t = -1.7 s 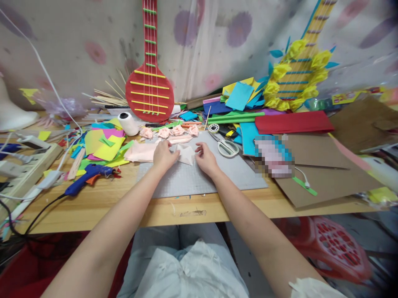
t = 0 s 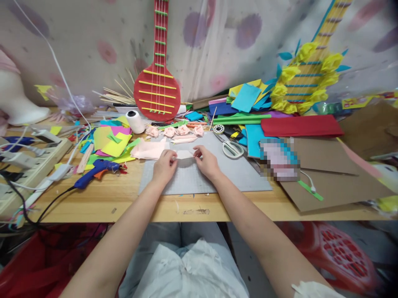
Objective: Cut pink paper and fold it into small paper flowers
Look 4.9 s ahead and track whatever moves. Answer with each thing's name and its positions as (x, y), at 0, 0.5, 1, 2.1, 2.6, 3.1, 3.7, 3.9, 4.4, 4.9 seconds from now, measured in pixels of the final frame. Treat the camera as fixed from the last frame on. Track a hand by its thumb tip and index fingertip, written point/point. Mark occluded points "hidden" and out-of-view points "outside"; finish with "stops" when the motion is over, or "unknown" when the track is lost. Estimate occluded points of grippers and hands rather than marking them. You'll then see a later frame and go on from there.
left hand: (176, 160)/(177, 157) (175, 163)/(178, 163) (176, 162)/(178, 161) (176, 159)/(174, 162) (176, 160)/(177, 159) (180, 159)/(179, 159) (175, 159)/(165, 145) (175, 159)/(164, 146) (170, 149)/(170, 143) (179, 156)/(180, 151)
right hand: (197, 159)/(192, 149) (197, 161)/(190, 153) (196, 163)/(189, 153) (192, 158)/(190, 149) (191, 158)/(189, 155) (188, 159)/(188, 157) (196, 157)/(192, 154) (197, 158)/(194, 154) (199, 157)/(199, 151) (199, 159)/(197, 151)

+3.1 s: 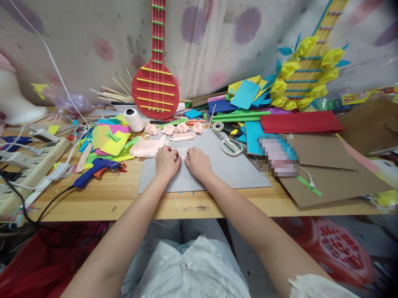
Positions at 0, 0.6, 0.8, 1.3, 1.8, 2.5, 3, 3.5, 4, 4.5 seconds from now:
left hand: (179, 157)/(178, 157) (174, 157)/(164, 144) (174, 157)/(164, 144) (169, 147)/(169, 141) (178, 154)/(179, 149) (181, 152)/(179, 152) (185, 155)/(185, 149) (174, 156)/(173, 141) (177, 152)/(183, 149) (176, 158)/(181, 149)
right hand: (187, 157)/(187, 155) (195, 155)/(191, 152) (196, 156)/(193, 152) (198, 155)/(198, 148) (198, 157)/(197, 149) (201, 152)/(202, 145) (192, 160)/(186, 152) (194, 153)/(190, 151) (198, 153)/(193, 153) (198, 157)/(192, 154)

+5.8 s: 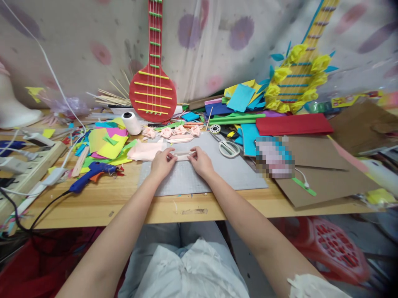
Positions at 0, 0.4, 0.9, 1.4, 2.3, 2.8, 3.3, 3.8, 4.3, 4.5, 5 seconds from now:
left hand: (176, 158)/(176, 150) (176, 158)/(176, 150) (175, 159)/(175, 153) (178, 160)/(180, 159) (176, 158)/(177, 152) (176, 159)/(177, 157) (176, 159)/(177, 157) (181, 153)/(176, 152) (183, 155)/(182, 152) (184, 155)/(183, 154) (179, 156)/(183, 155)

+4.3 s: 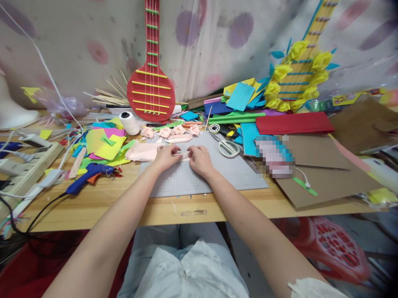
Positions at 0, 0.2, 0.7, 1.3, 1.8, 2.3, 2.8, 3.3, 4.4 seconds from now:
pale pink paper strip: (185, 157) (185, 157) (184, 157) (181, 157) (180, 157) (179, 152) stops
left hand: (182, 156)/(180, 152) (183, 156)/(182, 154) (178, 156)/(181, 156) (170, 159)/(175, 160) (174, 160)/(176, 155) (177, 148)/(175, 144) (179, 148)/(179, 150) (179, 152)/(179, 151) (181, 152)/(178, 150)
right hand: (194, 159)/(186, 152) (193, 160)/(186, 151) (191, 156)/(188, 156) (190, 160)/(187, 158) (188, 159)/(185, 156) (182, 159)/(183, 157) stops

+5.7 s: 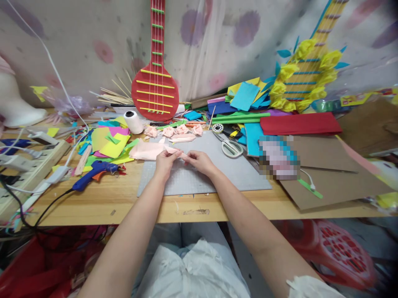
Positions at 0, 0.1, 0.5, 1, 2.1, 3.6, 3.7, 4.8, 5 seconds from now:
pale pink paper strip: (178, 153) (179, 153) (179, 155) (178, 155) (179, 154) (184, 156) (184, 156) (181, 140) (181, 140)
left hand: (182, 151)/(179, 149) (180, 150)/(179, 149) (173, 146)/(172, 147) (168, 145)/(169, 147) (177, 147)/(178, 150) (185, 155)/(175, 150) (184, 155)/(174, 149) (171, 137)/(164, 132) (165, 140)/(162, 135)
right hand: (182, 158)/(185, 163) (182, 158)/(185, 163) (182, 159)/(186, 163) (182, 160)/(186, 163) (181, 159)/(183, 162) (192, 159)/(193, 161) (192, 159)/(193, 160) (198, 154)/(198, 152) (198, 155)/(198, 153)

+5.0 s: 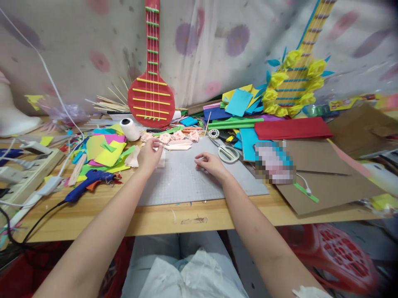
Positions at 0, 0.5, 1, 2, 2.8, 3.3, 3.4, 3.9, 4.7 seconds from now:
pale pink paper strip: hidden (152, 159) (152, 158) (185, 159) (182, 162) stops
left hand: (161, 148)/(158, 142) (152, 164)/(148, 165) (150, 161)/(146, 163) (176, 167)/(178, 164) (175, 167)/(174, 167) (170, 162)/(164, 154) (170, 162)/(164, 153) (170, 164)/(164, 154) (171, 164)/(170, 164)
right hand: (195, 161)/(195, 160) (195, 161)/(195, 160) (195, 158)/(195, 158) (189, 159)/(193, 150) (192, 166)/(190, 167) (194, 163)/(195, 153) (195, 164)/(195, 153) (196, 165)/(195, 154) (196, 163)/(197, 157)

